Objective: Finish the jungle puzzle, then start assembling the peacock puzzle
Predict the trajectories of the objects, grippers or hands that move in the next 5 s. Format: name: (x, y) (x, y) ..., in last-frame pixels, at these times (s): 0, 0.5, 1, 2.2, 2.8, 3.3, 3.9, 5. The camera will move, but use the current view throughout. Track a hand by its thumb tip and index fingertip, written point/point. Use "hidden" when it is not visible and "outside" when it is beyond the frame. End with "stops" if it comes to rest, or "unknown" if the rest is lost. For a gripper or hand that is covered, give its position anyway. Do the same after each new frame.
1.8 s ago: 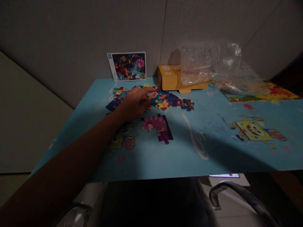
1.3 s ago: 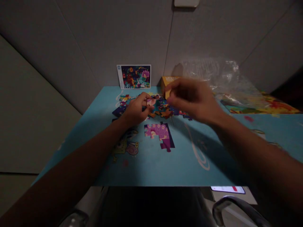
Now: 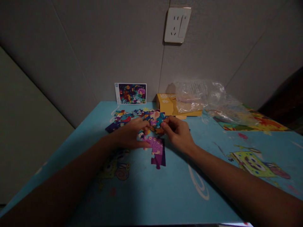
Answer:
pink and teal puzzle piece: (158, 118) (154, 121) (150, 133) (150, 149) (148, 154) stops
joined purple puzzle section: (156, 146) (156, 145) (157, 146) (157, 152) stops
left hand: (150, 146)/(150, 134) (153, 147)/(150, 138) (150, 133)/(141, 137) (150, 144)/(149, 143) (140, 123)/(145, 122) (142, 134)/(147, 138) (142, 153)/(141, 152) (138, 161)/(140, 150)
right hand: (161, 124)/(163, 129) (159, 126)/(161, 131) (155, 129)/(156, 128) (155, 144)/(165, 150) (155, 142)/(160, 146) (157, 150)/(156, 149) stops

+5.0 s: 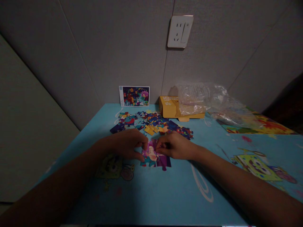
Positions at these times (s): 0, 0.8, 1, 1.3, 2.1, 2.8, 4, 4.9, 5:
left hand: (143, 162)/(144, 152) (142, 169)/(140, 153) (142, 169)/(141, 154) (143, 169)/(141, 154) (142, 167)/(146, 157) (144, 167)/(147, 158) (142, 168)/(146, 157) (141, 165)/(146, 156) (141, 165)/(147, 157)
right hand: (159, 152)/(159, 153) (161, 153)/(161, 155) (161, 153)/(161, 156) (162, 153)/(161, 156) (162, 154)/(162, 157) (158, 154)/(164, 154) (158, 152)/(164, 154) (158, 153)/(165, 154) (159, 155)/(165, 157)

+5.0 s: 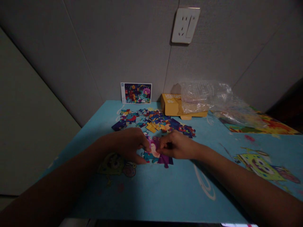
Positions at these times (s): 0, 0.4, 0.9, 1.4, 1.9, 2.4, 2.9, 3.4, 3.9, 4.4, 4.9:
left hand: (143, 162)/(148, 154) (143, 163)/(149, 153) (144, 166)/(149, 153) (147, 163)/(150, 155) (147, 156)/(146, 155) (147, 152)/(139, 153) (148, 152)/(154, 152) (148, 152)/(153, 152) (148, 152)/(152, 153) (148, 152)/(152, 153) (149, 150)/(148, 154)
right hand: (160, 152)/(167, 154) (160, 157)/(165, 159) (162, 163)/(164, 165) (165, 162)/(165, 164) (167, 158)/(168, 160) (169, 153)/(174, 154) (163, 148)/(161, 151) (162, 151)/(159, 154) (162, 146)/(160, 150) (163, 150)/(159, 154) (163, 151)/(162, 157)

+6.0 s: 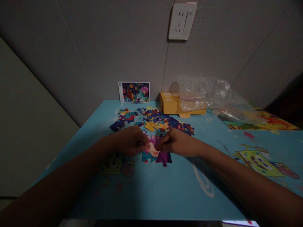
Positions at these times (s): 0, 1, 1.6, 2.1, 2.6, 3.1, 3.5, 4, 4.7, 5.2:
left hand: (147, 150)/(146, 152) (145, 139)/(145, 142) (146, 142)/(146, 136) (141, 130)/(137, 124) (143, 133)/(133, 130) (143, 133)/(133, 131) (140, 135)/(136, 130) (141, 133)/(140, 127) (149, 132)/(151, 128) (143, 121)/(144, 119)
right hand: (161, 150)/(168, 155) (162, 141)/(162, 144) (163, 141)/(159, 137) (163, 142)/(159, 140) (163, 143)/(159, 139) (163, 142)/(159, 139) (163, 143)/(159, 140) (162, 142)/(154, 128) (160, 133)/(163, 137) (162, 134)/(159, 135)

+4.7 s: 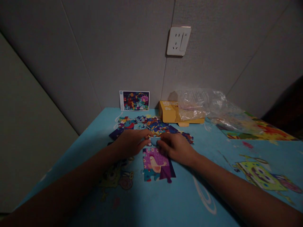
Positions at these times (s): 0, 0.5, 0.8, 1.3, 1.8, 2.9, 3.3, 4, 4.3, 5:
left hand: (148, 141)/(151, 137) (143, 130)/(144, 127) (127, 119)/(125, 117) (108, 116)/(109, 118) (131, 119)/(129, 118) (149, 142)/(150, 136) (147, 132)/(150, 128) (145, 131)/(148, 124) (149, 140)/(152, 133) (148, 141)/(151, 135)

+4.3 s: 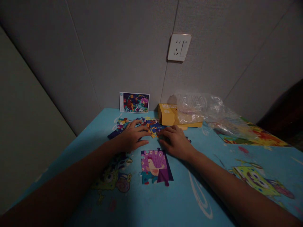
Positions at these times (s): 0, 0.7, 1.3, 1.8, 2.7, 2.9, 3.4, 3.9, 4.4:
left hand: (147, 142)/(151, 136) (147, 143)/(149, 137) (146, 139)/(145, 136) (144, 129)/(144, 130) (146, 130)/(146, 132) (148, 141)/(149, 132) (141, 131)/(143, 118) (145, 140)/(150, 132) (145, 137)/(146, 132)
right hand: (162, 140)/(158, 136) (162, 143)/(154, 134) (161, 145)/(154, 130) (160, 143)/(154, 135) (158, 147)/(147, 139) (158, 148)/(148, 136) (159, 145)/(152, 135) (157, 144)/(152, 134) (157, 147)/(149, 140)

